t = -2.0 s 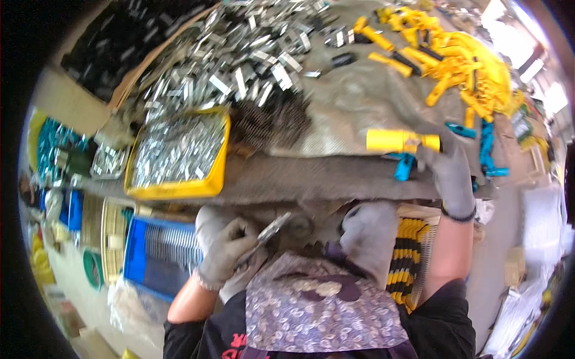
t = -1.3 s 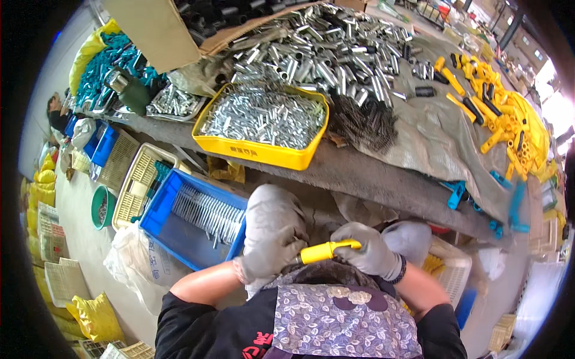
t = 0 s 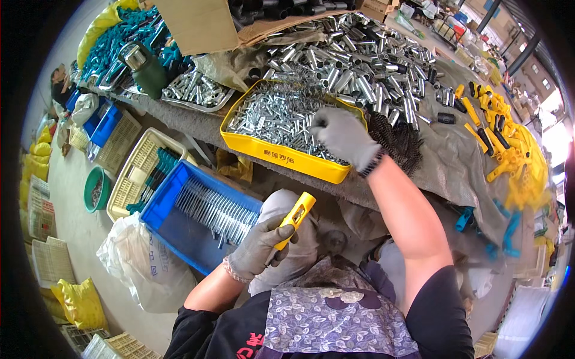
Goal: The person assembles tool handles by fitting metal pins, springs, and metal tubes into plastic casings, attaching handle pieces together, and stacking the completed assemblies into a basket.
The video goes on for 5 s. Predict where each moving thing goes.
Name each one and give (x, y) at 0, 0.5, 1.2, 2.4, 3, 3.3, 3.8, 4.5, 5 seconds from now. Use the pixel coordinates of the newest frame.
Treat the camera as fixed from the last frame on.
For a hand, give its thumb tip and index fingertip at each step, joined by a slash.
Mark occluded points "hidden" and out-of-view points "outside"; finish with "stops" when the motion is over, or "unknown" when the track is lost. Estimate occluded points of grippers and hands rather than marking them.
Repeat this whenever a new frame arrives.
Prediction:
yellow plastic tube casing: (295, 220) (295, 226) (295, 245) (301, 248) (282, 194) (279, 186) (294, 192) (274, 198) (276, 197)
steel barrel tube assembly: (272, 254) hidden hidden hidden (267, 241) (271, 234) (284, 237) (273, 247) (271, 252)
left hand: (291, 226)/(298, 219) (296, 237)/(300, 229) (298, 255)/(303, 244) (305, 263)/(306, 243) (272, 208)/(280, 188) (278, 200)/(279, 177) (291, 212)/(290, 184) (262, 196)/(282, 197) (257, 190)/(285, 196)
right hand: (314, 133)/(318, 131) (312, 221)/(311, 214) (312, 257)/(308, 248) (310, 256)/(308, 240) (322, 144)/(320, 135) (324, 149)/(325, 146) (301, 202)/(307, 195) (317, 136)/(319, 129) (310, 194)/(302, 186)

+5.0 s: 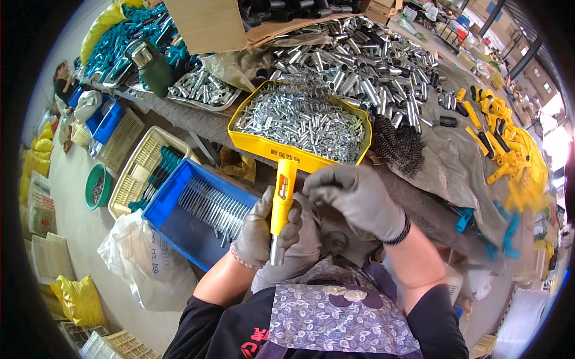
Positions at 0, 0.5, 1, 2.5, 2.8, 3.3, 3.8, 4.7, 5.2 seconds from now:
yellow plastic tube casing: (283, 196) (298, 210) (251, 178) (378, 241) (372, 251) (358, 206) (368, 225) (384, 214) (353, 262)
steel barrel tube assembly: (277, 250) (285, 261) (272, 224) hidden hidden hidden hidden hidden hidden
black plastic sleeve: hidden hidden hidden (408, 221) (386, 236) (363, 200) (375, 224) (391, 211) (369, 258)
dark coil spring: hidden hidden hidden hidden hidden (436, 168) hidden hidden (393, 251)
yellow and black pistol-grip handle: (485, 144) (485, 144) (485, 144) (485, 144) (485, 144) (485, 144) (485, 144) (501, 132) (448, 214)
left hand: (264, 188)/(292, 195) (273, 205)/(315, 207) (235, 177)/(262, 172) (379, 244)/(376, 237) (378, 246)/(389, 244) (367, 212)/(357, 198) (377, 239)/(377, 213) (399, 224)/(389, 206) (369, 275)/(369, 248)
right hand: (317, 193)/(309, 184) (306, 213)/(310, 192) (266, 239)/(279, 236) (408, 240)/(398, 205) (372, 256)/(378, 211) (435, 164)/(437, 156) (418, 230)/(421, 220) (498, 142)/(499, 127) (461, 232)/(447, 203)

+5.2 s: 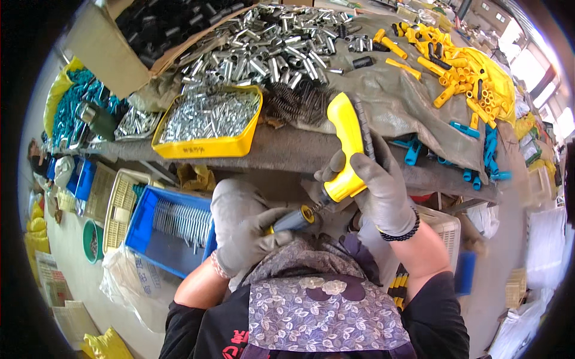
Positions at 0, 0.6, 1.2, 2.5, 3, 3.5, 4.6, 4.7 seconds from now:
yellow plastic tube casing: (274, 228) (270, 263) (275, 257) hidden hidden (282, 248) (192, 186) (187, 188)
black plastic sleeve: (291, 221) (285, 258) (294, 254) (296, 240) (299, 243) (300, 246) (166, 189) (161, 192)
dark coil spring: (318, 207) (312, 244) hidden hidden hidden hidden hidden hidden
yellow and black pistol-grip handle: (350, 144) (374, 220) (354, 250) (345, 251) (339, 256) (346, 223) (127, 174) (122, 177)
left hand: (293, 238)/(293, 211) (280, 271)/(293, 254) (292, 265)/(295, 252) (298, 245)/(300, 234) (299, 257)/(298, 253) (293, 262)/(305, 248) (184, 188)/(200, 181) (177, 196)/(196, 183)
right hand: (357, 154)/(342, 132) (372, 241)/(364, 208) (360, 259)/(350, 232) (351, 251)/(338, 230) (347, 255)/(324, 232) (343, 188)/(331, 174) (317, 43)/(319, 42) (312, 45)/(312, 44)

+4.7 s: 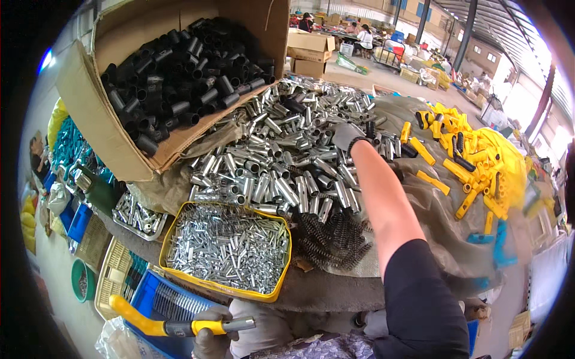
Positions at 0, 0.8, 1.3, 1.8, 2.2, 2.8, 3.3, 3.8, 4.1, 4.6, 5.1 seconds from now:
yellow plastic tube casing: (208, 327) (203, 317) (204, 314) (196, 312) (197, 337) (245, 355) outside outside (277, 357) (284, 354) (267, 352)
steel barrel tube assembly: (239, 325) (234, 315) (236, 312) (226, 310) (227, 334) (278, 352) (289, 358) outside (301, 355) (308, 353) (281, 350)
black plastic sleeve: (179, 328) (174, 315) (175, 314) (169, 313) (170, 339) (215, 357) outside outside outside (255, 354) (240, 351)
yellow and black pistol-grip handle: (134, 315) (130, 301) (132, 300) (128, 300) (127, 328) (175, 346) (208, 354) (200, 355) (204, 350) (212, 342) (210, 343)
black ribbed nozzle with metal core: (294, 105) (294, 105) (294, 105) (291, 100) (301, 100) (323, 355) outside outside (323, 358) (329, 352) (303, 351)
left hand: (200, 339)/(215, 318) (200, 326)/(214, 304) (199, 320)/(211, 309) (191, 320)/(209, 304) (192, 346)/(204, 331) (242, 356)/(262, 340) outside outside/(290, 358) (276, 358)/(285, 350) (275, 349)/(281, 341) (258, 345)/(272, 335)
right hand: (331, 139)/(330, 137) (359, 125)/(369, 117) (313, 117)/(304, 117) (285, 121)/(287, 120) (296, 119)/(298, 115) (321, 348)/(318, 342) outside/(299, 336) outside/(330, 339) (335, 354)/(336, 337) (334, 354)/(332, 335) (323, 350)/(322, 337)

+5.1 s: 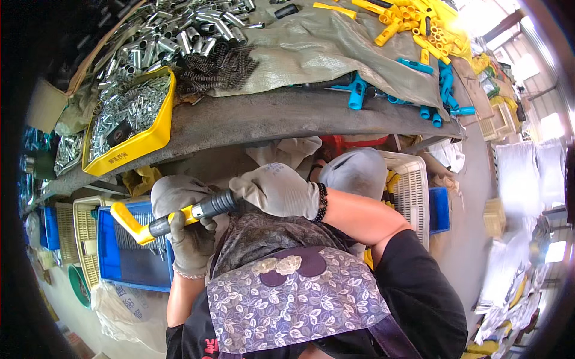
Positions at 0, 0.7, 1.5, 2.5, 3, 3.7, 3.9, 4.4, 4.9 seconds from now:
yellow plastic tube casing: (183, 216) (193, 213) (263, 180) (271, 175) (268, 176) (271, 178) (272, 179) (276, 181) (397, 209)
steel barrel tube assembly: (198, 211) (215, 207) hidden hidden hidden hidden hidden hidden hidden
black plastic sleeve: (161, 226) (165, 220) (274, 174) (281, 170) (278, 169) (280, 176) (280, 178) (282, 185) (404, 221)
yellow and black pistol-grip handle: (129, 223) (127, 216) (290, 164) (301, 162) (299, 161) (299, 175) (299, 179) (299, 193) (410, 233)
black ribbed nozzle with metal core: (218, 204) (231, 204) (250, 187) (257, 180) (254, 181) hidden hidden hidden (394, 195)
left hand: (175, 211)/(190, 198) (199, 205)/(207, 197) (249, 183)/(249, 172) (227, 177)/(220, 165) (219, 186)/(211, 170) (276, 189)/(277, 183) (278, 202)/(282, 197) (253, 204)/(257, 187) (361, 209)/(357, 164)
right hand: (242, 199)/(237, 182) (260, 200)/(251, 163) (290, 174)/(293, 164) (296, 170)/(296, 169) (293, 165)/(293, 164) (269, 192)/(271, 185) (271, 196)/(267, 192) (317, 206)/(318, 203) (406, 236)/(414, 224)

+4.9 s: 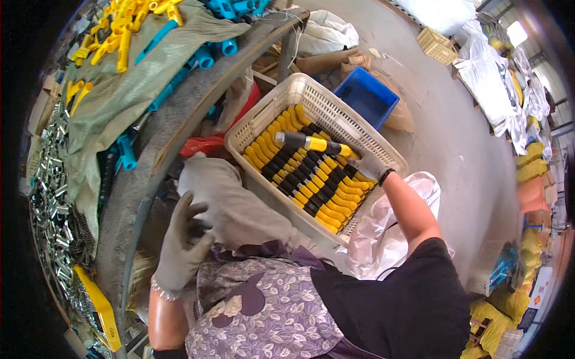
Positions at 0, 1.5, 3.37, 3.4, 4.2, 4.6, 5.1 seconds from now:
slotted steel rod insert: hidden hidden (116, 312) (125, 312) hidden hidden (160, 339)
shiny steel tube: hidden hidden (102, 276) (107, 289) (165, 316) (182, 291) (156, 335)
left hand: (217, 238)/(189, 193) (173, 311)/(161, 298) (119, 336)/(115, 331) (132, 335)/(128, 331) (172, 316)/(157, 298) (170, 285)/(177, 283) (166, 346)/(164, 342)
right hand: (349, 159)/(347, 140) (159, 228)/(150, 225) (107, 281)/(97, 266) (112, 294)/(100, 278) (154, 321)/(166, 317) (64, 284)/(62, 274) (91, 307)/(84, 305)

